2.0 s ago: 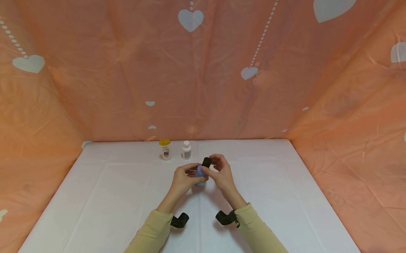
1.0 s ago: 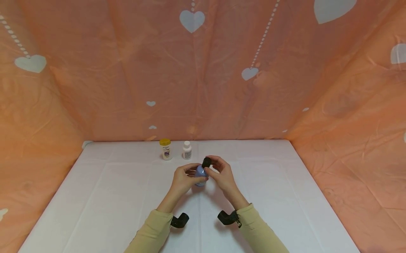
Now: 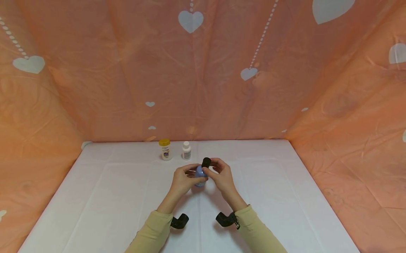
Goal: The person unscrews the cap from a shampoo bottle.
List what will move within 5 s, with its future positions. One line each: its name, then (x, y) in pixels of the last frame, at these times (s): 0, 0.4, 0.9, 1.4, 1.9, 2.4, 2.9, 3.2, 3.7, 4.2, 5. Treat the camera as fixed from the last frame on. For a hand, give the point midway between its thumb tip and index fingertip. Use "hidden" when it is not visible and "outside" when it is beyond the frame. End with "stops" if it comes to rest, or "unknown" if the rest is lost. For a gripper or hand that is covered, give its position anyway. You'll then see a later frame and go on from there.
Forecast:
blue shampoo bottle: (200, 176) (201, 176) (202, 176) (206, 171) (211, 165) (215, 155) stops
black bottle cap: (206, 162) (207, 162) (214, 155) (225, 156) (229, 158) (230, 154) (228, 155) (227, 156) (225, 157) stops
left hand: (202, 172) (202, 172) (202, 173) (205, 168) (210, 163) (214, 154) (213, 153) (213, 154) (214, 153) (209, 154) (195, 162)
right hand: (202, 165) (203, 165) (210, 158) (221, 158) (225, 158) stops

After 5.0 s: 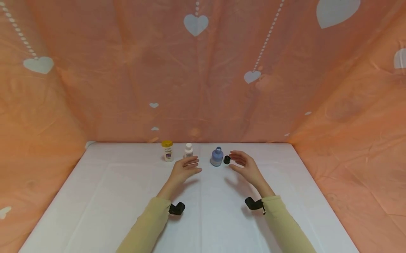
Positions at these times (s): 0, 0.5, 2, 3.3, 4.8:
small white bottle: (188, 152) (188, 152) (189, 152) (189, 157) (203, 173)
left hand: (197, 163) (185, 162) (186, 156) (187, 157) (201, 175)
right hand: (228, 159) (209, 158) (190, 149) (186, 152) (202, 166)

